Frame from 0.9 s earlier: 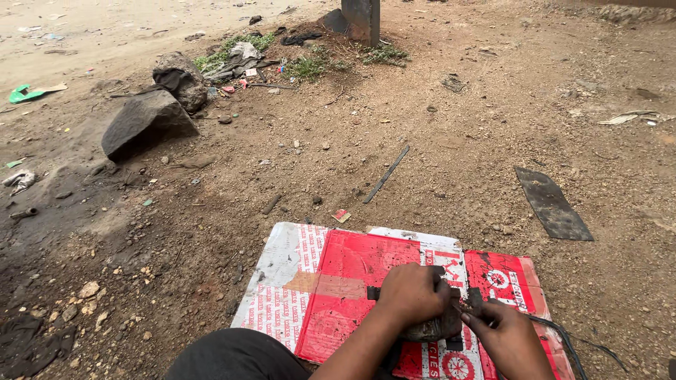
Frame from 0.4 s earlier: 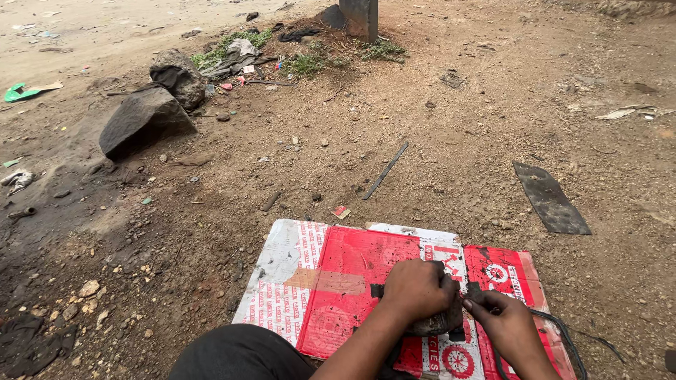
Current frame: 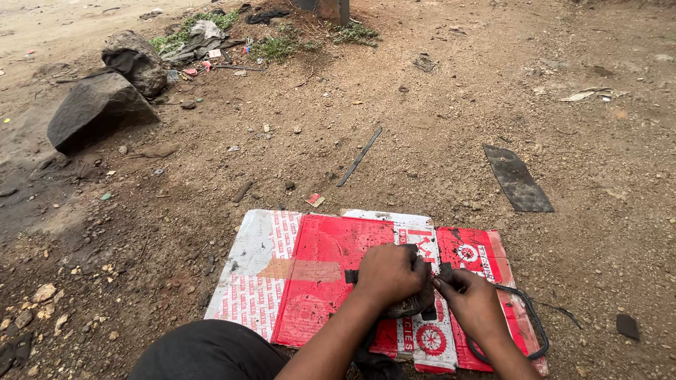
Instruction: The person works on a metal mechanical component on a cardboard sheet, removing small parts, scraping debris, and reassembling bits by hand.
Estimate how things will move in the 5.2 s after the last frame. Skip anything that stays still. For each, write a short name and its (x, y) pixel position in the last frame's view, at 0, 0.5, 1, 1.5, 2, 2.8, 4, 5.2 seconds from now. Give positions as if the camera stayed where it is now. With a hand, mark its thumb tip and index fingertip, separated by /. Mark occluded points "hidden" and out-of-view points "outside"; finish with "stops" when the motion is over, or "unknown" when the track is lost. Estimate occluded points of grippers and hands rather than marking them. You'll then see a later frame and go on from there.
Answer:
dark greasy metal engine cover: (407, 296) (405, 288) (392, 292) (383, 284) (404, 284) (381, 279) (390, 284) (405, 284)
small thin scraper blade: (441, 279) (440, 292) (432, 296) (425, 300) (440, 294) hidden (433, 306) (435, 293)
left hand: (421, 262)/(410, 266) (418, 255)/(409, 261) (431, 272)/(416, 276) (416, 256)/(404, 263) (416, 246)/(409, 256) (425, 273)/(413, 274) (399, 232)/(392, 242) (411, 234)/(400, 249)
right hand: (436, 282)/(442, 281) (432, 296)/(440, 302) (441, 290)/(449, 290) (422, 305)/(429, 306) (435, 298)/(440, 298) (430, 300)/(438, 302) (421, 303)/(425, 299) (430, 295)/(433, 296)

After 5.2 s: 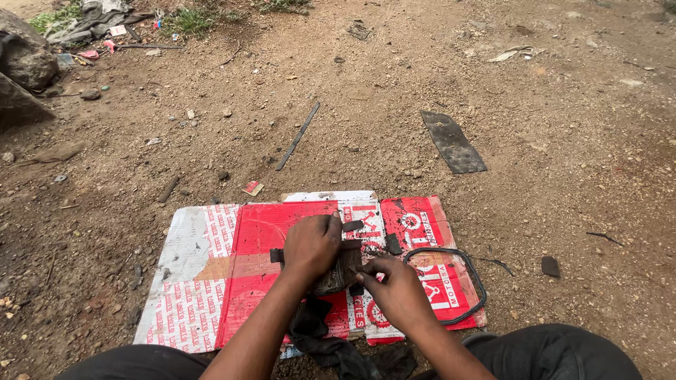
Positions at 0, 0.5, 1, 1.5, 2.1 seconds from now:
small thin scraper blade: (365, 273) (352, 289) (366, 278) (361, 269) (356, 284)
left hand: (336, 216)/(329, 232) (330, 205)/(325, 231) (350, 239)/(337, 240) (340, 240)/(329, 246) (341, 242)/(327, 249)
right hand: (359, 276)/(364, 277) (344, 295)/(346, 281) (352, 284)/(359, 274) (359, 275)/(363, 279) (361, 294)/(369, 293)

